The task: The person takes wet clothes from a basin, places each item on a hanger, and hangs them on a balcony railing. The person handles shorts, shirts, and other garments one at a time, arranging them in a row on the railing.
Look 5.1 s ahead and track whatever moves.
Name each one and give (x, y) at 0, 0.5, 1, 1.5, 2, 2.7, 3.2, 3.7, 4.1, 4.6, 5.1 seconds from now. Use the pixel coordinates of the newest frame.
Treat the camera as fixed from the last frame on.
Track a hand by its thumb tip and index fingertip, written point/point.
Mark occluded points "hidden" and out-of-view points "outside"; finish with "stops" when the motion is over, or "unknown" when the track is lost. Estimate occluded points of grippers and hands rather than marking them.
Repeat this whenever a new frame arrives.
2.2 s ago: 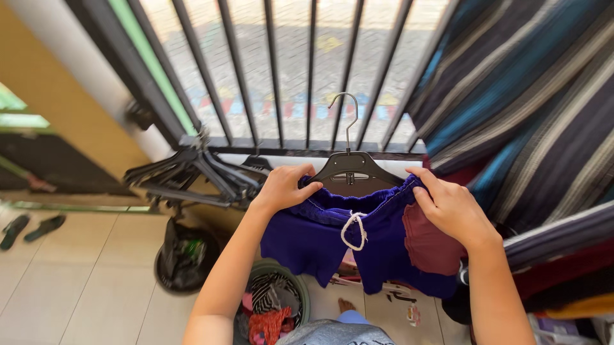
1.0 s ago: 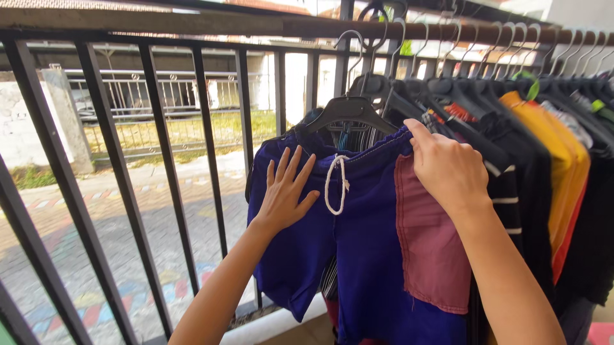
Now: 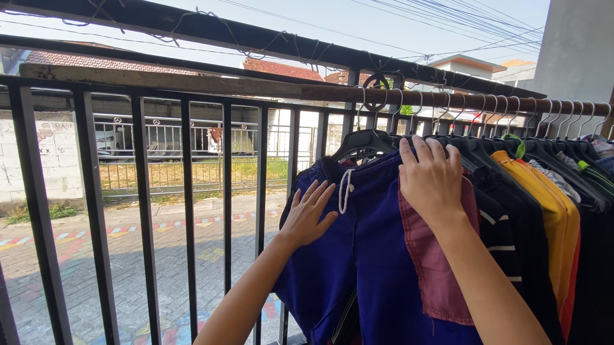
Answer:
blue shorts with maroon panel: (374, 249) (388, 259) (388, 259) (388, 259) (388, 259) hidden hidden hidden hidden hidden hidden
left hand: (336, 214)/(332, 184) (307, 236)/(302, 205) (260, 287)/(255, 252) outside/(186, 311) outside outside outside unknown
right hand: (400, 167)/(402, 141) (341, 217)/(340, 188) (281, 272)/(277, 244) (199, 335)/(195, 303) outside outside outside outside outside outside outside

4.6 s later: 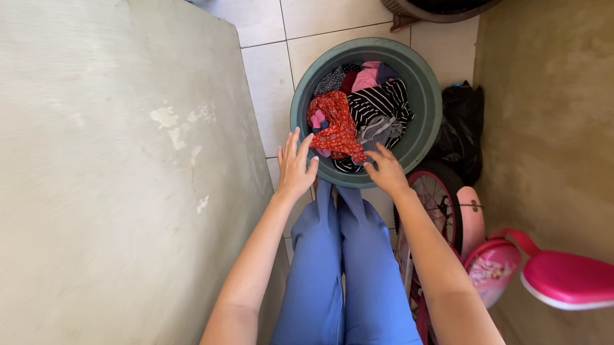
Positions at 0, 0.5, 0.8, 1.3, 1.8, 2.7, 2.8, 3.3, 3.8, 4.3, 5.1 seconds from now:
red-orange patterned garment: (336, 126) (330, 129) (331, 129) (343, 132) (368, 213) hidden hidden hidden hidden hidden hidden
left hand: (315, 160)/(311, 135) (314, 165)/(309, 143) (311, 166)/(307, 145) (312, 175)/(306, 151) (325, 196)/(310, 165) (296, 224)/(325, 206) (362, 262)/(404, 240) unknown
right hand: (367, 165)/(367, 151) (349, 166)/(344, 154) (353, 150)/(354, 140) (376, 138)/(368, 123) (392, 155)/(380, 145) outside outside (484, 229)/(434, 185) unknown

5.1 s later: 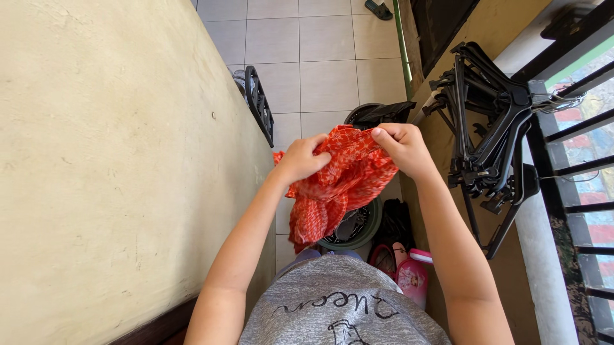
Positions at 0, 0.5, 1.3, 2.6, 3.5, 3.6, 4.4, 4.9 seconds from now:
red-orange patterned garment: (336, 179) (360, 157) (351, 179) (344, 156) (346, 188) (347, 189) (362, 160) (351, 166)
left hand: (329, 155)/(332, 144) (334, 142)/(347, 145) (306, 153)/(307, 148) (310, 124)/(309, 108) (379, 135)/(384, 141) (386, 142)/(389, 148) (325, 137)/(326, 133) (364, 120)/(360, 123)
right hand: (375, 130)/(382, 146) (394, 117)/(391, 121) (405, 125)/(406, 125) (368, 147)/(375, 128) (383, 150)/(381, 137) (378, 151)/(381, 138) (421, 156)/(418, 143) (458, 118)/(487, 106)

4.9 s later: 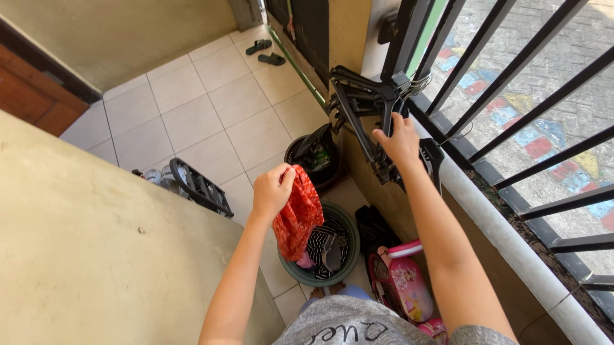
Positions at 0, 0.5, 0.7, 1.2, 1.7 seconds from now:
red-orange patterned garment: (297, 213) (299, 201) (298, 186) (279, 191) (255, 210)
black plastic hanger: (388, 98) (394, 86) (393, 87) (371, 137) (288, 183)
left hand: (291, 169)/(291, 172) (279, 165)/(277, 169) (276, 154)/(277, 159) (254, 138)/(266, 142) (250, 157)/(254, 163)
right hand: (377, 133)/(395, 114) (391, 127)/(404, 109) (395, 136)/(406, 118) (406, 172)/(401, 173) (363, 185)/(363, 181)

